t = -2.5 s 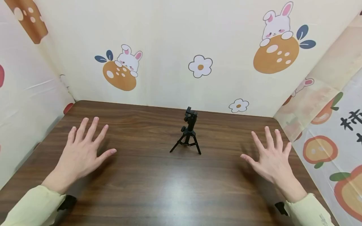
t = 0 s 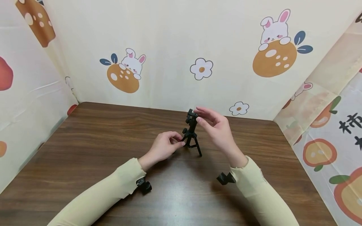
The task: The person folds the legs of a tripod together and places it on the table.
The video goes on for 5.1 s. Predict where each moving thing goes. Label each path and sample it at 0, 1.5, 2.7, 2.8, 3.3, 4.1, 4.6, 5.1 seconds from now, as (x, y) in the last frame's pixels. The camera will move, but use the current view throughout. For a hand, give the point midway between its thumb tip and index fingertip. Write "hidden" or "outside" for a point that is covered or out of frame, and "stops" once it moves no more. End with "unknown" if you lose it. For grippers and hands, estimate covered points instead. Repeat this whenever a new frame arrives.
right hand: (197, 114) (194, 116) (194, 146) (192, 149) (191, 152) (193, 147) stops

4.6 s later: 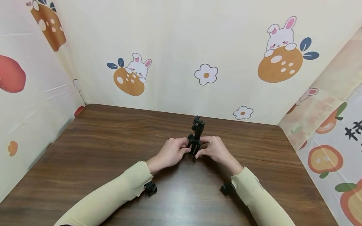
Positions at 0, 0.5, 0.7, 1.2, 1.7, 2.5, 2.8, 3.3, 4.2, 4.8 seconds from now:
right hand: (195, 151) (195, 149) (195, 149) (196, 154) (194, 157) (194, 152) (193, 151) (192, 153) (198, 153) (195, 161)

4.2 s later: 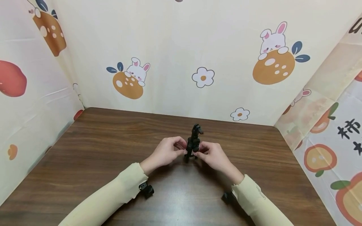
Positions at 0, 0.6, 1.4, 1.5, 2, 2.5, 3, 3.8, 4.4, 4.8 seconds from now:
left hand: (187, 151) (189, 152) (188, 153) (188, 153) (189, 152) (189, 154) (188, 157) (186, 159) (177, 153) (173, 148)
right hand: (196, 154) (193, 161) (194, 156) (193, 152) (192, 152) (193, 148) (196, 138) (198, 130) (210, 134) (214, 141)

